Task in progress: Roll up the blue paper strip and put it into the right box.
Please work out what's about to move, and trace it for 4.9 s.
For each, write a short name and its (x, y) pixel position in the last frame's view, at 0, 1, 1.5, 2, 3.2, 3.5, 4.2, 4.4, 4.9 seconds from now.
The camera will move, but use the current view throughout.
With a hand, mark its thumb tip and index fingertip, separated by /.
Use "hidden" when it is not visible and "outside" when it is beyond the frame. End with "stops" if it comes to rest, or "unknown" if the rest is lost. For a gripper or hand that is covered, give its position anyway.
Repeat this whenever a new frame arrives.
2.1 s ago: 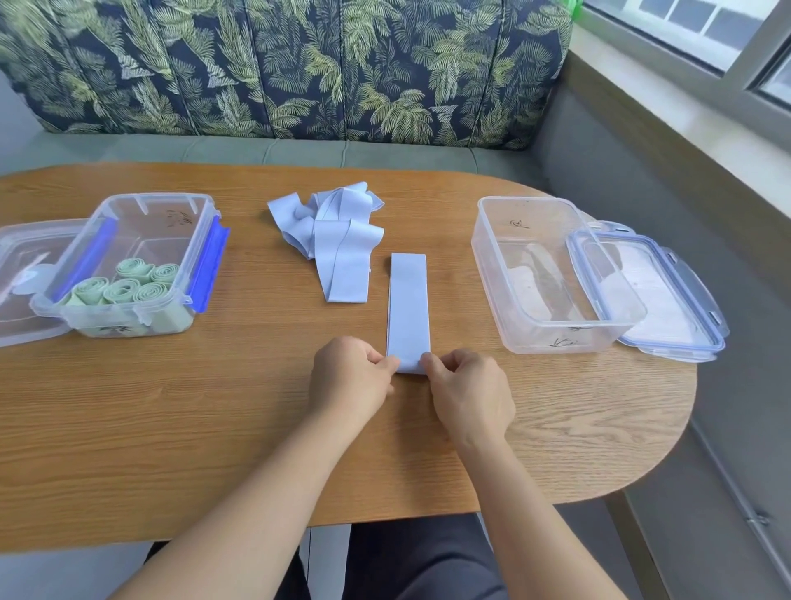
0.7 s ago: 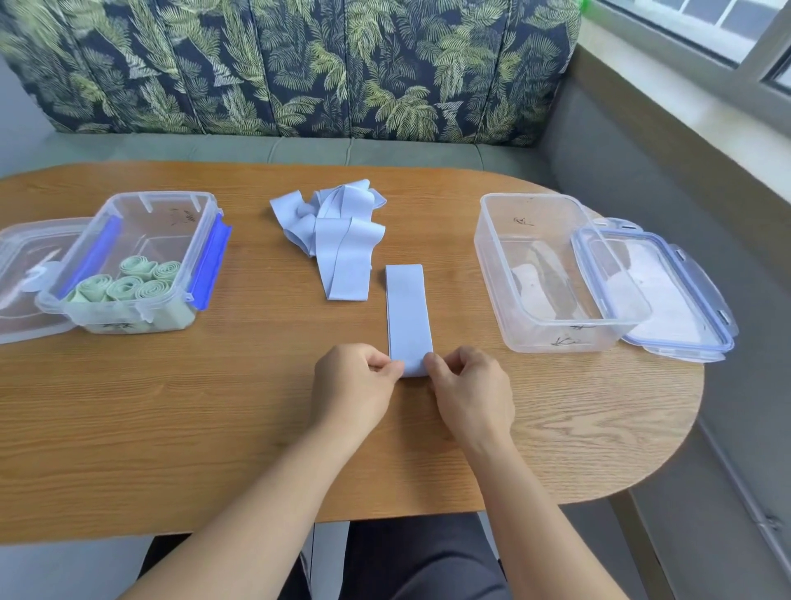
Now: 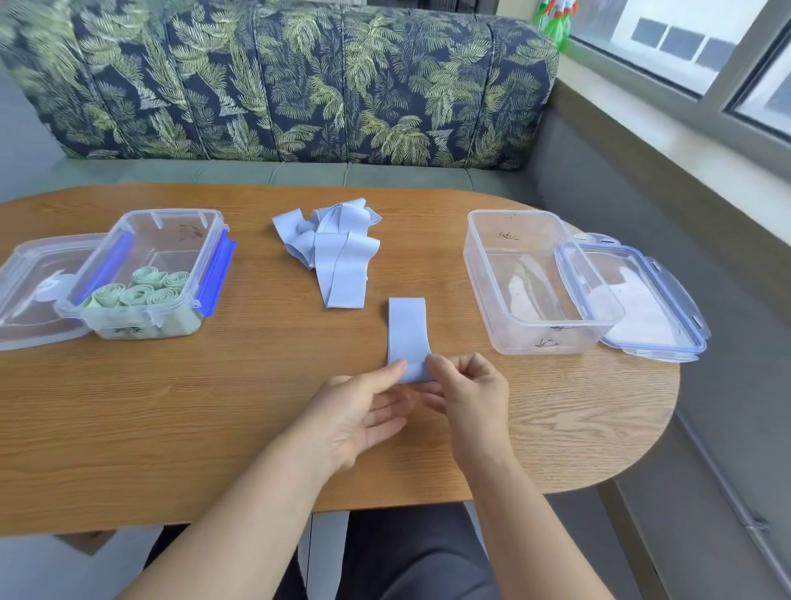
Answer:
blue paper strip: (408, 341) (395, 358) (393, 355) (393, 353) (388, 357) (390, 362) (396, 353) stops
left hand: (409, 367)/(409, 378) (395, 347)/(399, 365) (393, 370)/(400, 348) (382, 352)/(404, 347) (395, 360)/(400, 345) (385, 346)/(385, 351) (400, 371)/(401, 340) (392, 355)/(393, 339) (396, 361)/(401, 335)
right hand: (428, 358)/(441, 372) (410, 365)/(406, 368) (407, 355)/(407, 375) (417, 355)/(390, 367) (411, 347)/(405, 378) (406, 346)/(396, 366) (405, 352)/(405, 375) (416, 345)/(408, 375) (405, 359)/(398, 366)

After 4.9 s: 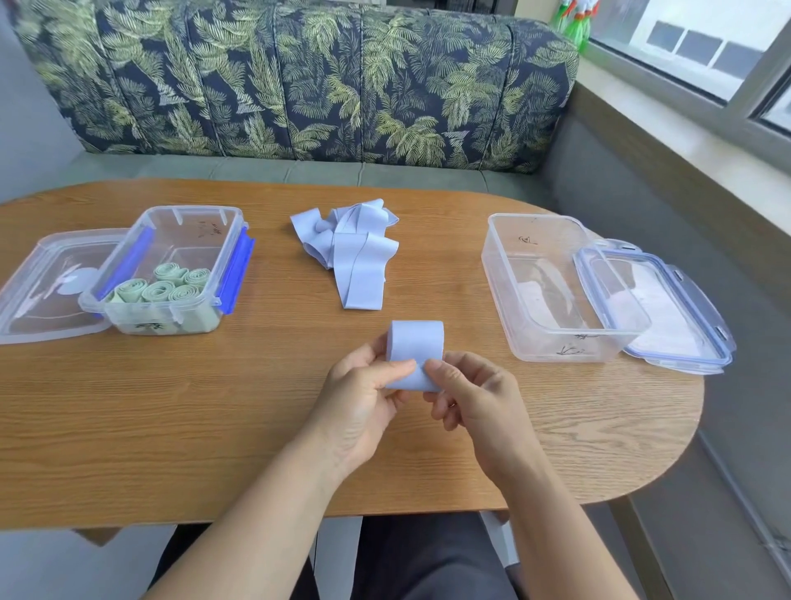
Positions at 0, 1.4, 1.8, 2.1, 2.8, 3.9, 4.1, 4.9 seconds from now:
blue paper strip: (415, 353) (413, 372) (432, 374) (421, 384) (416, 387) (414, 388) (411, 392) (523, 294)
left hand: (420, 365)/(424, 339) (419, 386)/(430, 352) (429, 391)/(442, 355) (428, 400)/(426, 360) (430, 403)/(427, 368) (432, 404)/(424, 372) (430, 403)/(420, 384) (516, 319)/(536, 315)
right hand: (428, 364)/(421, 370) (415, 370)/(420, 373) (418, 384)/(426, 370) (429, 375)/(429, 363) (409, 370)/(410, 384) (409, 369)/(406, 387) (407, 370)/(405, 389) (509, 290)/(513, 280)

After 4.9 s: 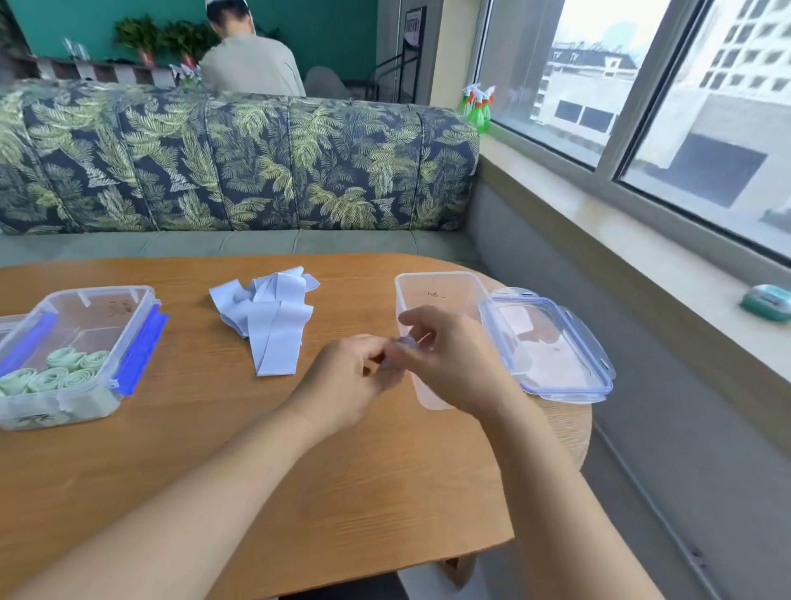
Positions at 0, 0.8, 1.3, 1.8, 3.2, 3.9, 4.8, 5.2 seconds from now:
blue paper strip: (402, 349) (447, 379) (439, 386) (435, 386) (434, 388) (432, 385) (436, 381) (429, 382)
left hand: (402, 372)/(412, 368) (418, 350)/(415, 332) (420, 350)/(413, 330) (420, 349)/(412, 330) (431, 366)/(416, 359) (417, 343)/(403, 360) (405, 342)/(390, 360) (403, 352)/(391, 364)
right hand: (389, 347)/(392, 337) (443, 357)/(454, 351) (428, 363)/(454, 356) (430, 371)/(445, 373) (438, 375)/(445, 376) (428, 358)/(436, 379) (436, 356)/(444, 371) (434, 366)/(432, 371)

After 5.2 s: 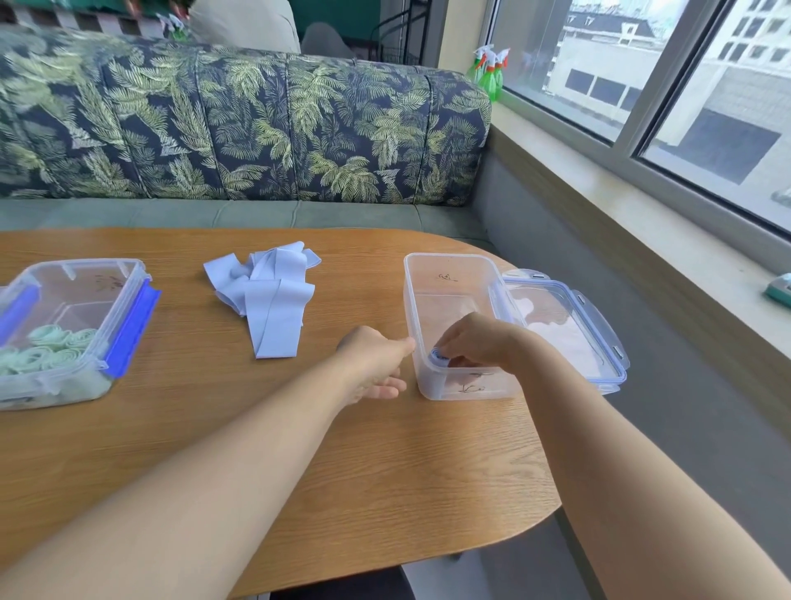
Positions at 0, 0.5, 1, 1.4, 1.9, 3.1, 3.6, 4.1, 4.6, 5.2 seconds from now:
blue paper strip: (277, 310) (277, 310) (277, 310) (277, 310) (277, 310) (277, 310) (277, 310) (275, 308) (272, 364) (265, 412)
left hand: (411, 339)/(396, 350) (419, 347)/(409, 352) (442, 353)/(421, 358) (430, 356)/(415, 354) (431, 355)/(416, 350) (376, 311)/(360, 332) (227, 407)/(215, 355) (210, 413)/(213, 353) (205, 402)/(209, 375) (229, 388)/(234, 375)
right hand: (442, 353)/(439, 358) (438, 349)/(445, 364) (434, 356)/(445, 364) (436, 361)/(443, 363) (436, 365)/(443, 366) (451, 289)/(453, 313) (328, 321)/(325, 325) (286, 345)/(284, 351) (265, 447)/(283, 458) (304, 328)/(308, 321)

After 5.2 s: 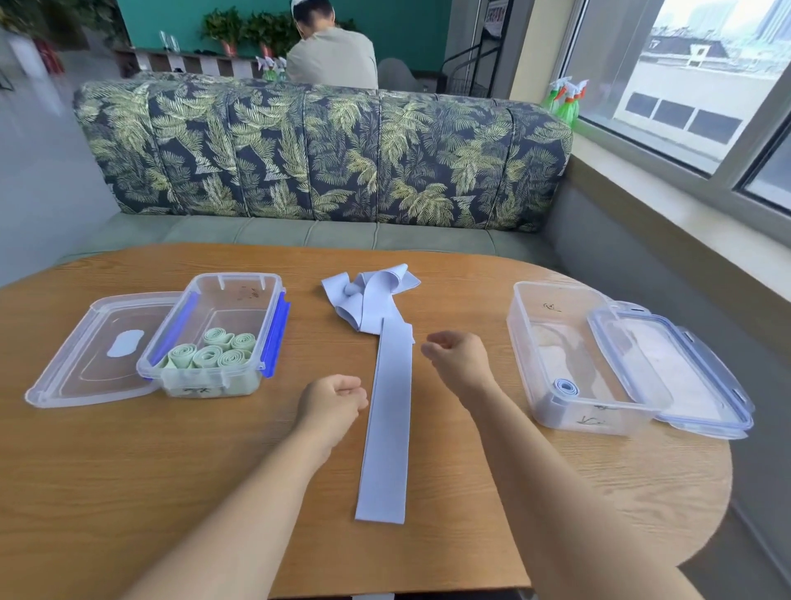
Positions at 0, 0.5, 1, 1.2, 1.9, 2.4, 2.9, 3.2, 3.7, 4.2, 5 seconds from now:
blue paper strip: (388, 421) (388, 423) (422, 402) (428, 398) (435, 401) stops
left hand: (359, 395)/(360, 383) (364, 389)/(369, 384) (398, 388)/(403, 383) (388, 384)/(395, 378) (403, 414)/(407, 404) (417, 437)/(428, 438) (436, 488)/(431, 482) (433, 479)/(422, 486) (433, 468)/(423, 473) (443, 501)/(442, 499) (442, 486)/(442, 489)
right hand: (427, 345)/(425, 339) (408, 324)/(406, 322) (454, 307)/(452, 302) (452, 310)/(452, 297) (461, 386)/(462, 360) (459, 482)/(448, 476) (444, 492)/(444, 488) (448, 475)/(447, 481) (450, 478)/(478, 488) (450, 484)/(491, 483) (453, 491)/(452, 485)

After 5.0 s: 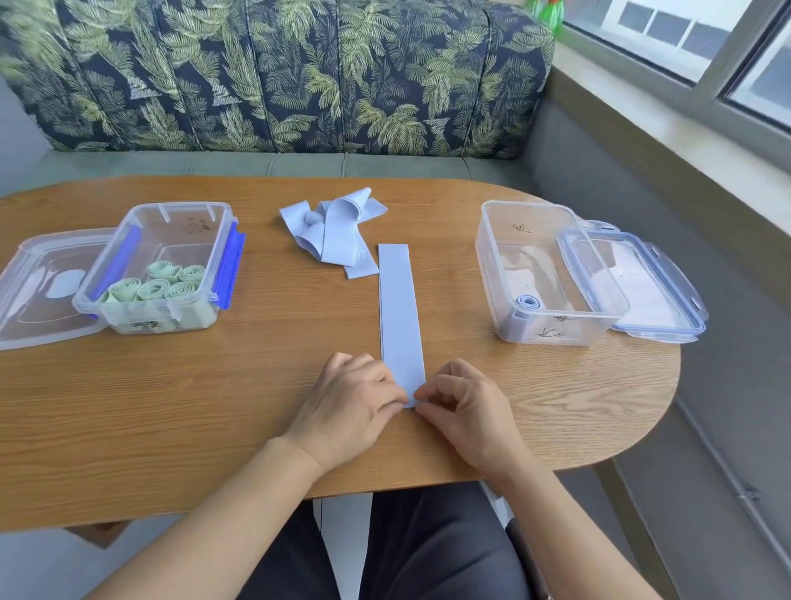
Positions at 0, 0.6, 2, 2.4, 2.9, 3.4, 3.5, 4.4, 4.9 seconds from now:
left hand: (403, 400)/(405, 404) (395, 395)/(393, 394) (408, 383)/(395, 392) (408, 379)/(396, 389) (417, 390)/(417, 391) (417, 386)/(408, 383) (415, 393)/(402, 394) (399, 379)/(391, 392) (388, 358)/(385, 352)
right hand: (416, 405)/(414, 400) (419, 401)/(416, 402) (421, 407)/(434, 407) (419, 407)/(440, 400) (434, 398)/(452, 397) (419, 394)/(422, 400) (420, 391)/(424, 400) (427, 371)/(439, 388) (423, 370)/(426, 376)

